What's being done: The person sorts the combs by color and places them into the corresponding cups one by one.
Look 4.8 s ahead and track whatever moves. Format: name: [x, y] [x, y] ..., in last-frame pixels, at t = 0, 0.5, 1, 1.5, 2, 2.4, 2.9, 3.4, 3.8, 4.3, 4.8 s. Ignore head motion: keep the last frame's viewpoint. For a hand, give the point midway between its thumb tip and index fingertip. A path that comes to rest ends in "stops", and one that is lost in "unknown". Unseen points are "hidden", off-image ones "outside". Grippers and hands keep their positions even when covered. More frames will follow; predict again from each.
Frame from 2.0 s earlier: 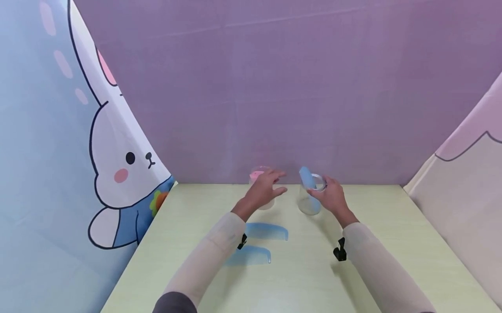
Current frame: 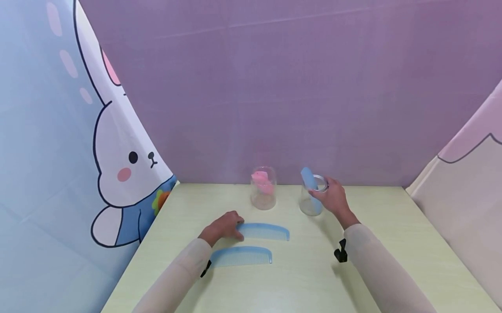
light blue comb: [263, 231] [263, 232] [264, 231] [265, 229] [267, 223] [270, 216] [275, 205] [280, 191] [286, 185] [295, 179] [299, 178]
left hand: [242, 231] [242, 231] [243, 231] [244, 230] [246, 224] [249, 218] [253, 208] [256, 197] [262, 189] [272, 181] [274, 178]

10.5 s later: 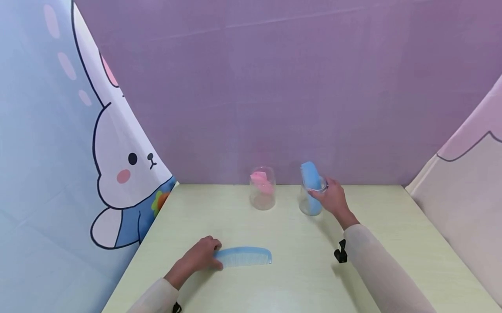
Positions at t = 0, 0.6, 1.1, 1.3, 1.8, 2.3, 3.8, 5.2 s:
light blue comb: [242, 256] [242, 254] [244, 251] [245, 249] [249, 238] [252, 224] [274, 189] [296, 175]
left hand: [219, 259] [220, 258] [221, 255] [221, 253] [228, 242] [230, 228] [248, 191] [271, 174]

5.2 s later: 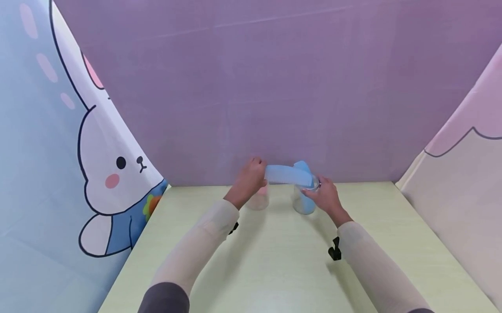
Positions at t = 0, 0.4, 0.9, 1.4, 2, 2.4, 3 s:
light blue comb: [289, 176] [291, 173] [298, 172] [296, 178] [295, 178] [296, 175] [302, 172]
left hand: [264, 174] [269, 169] [277, 155] [277, 171] [275, 179] [275, 171] [287, 152]

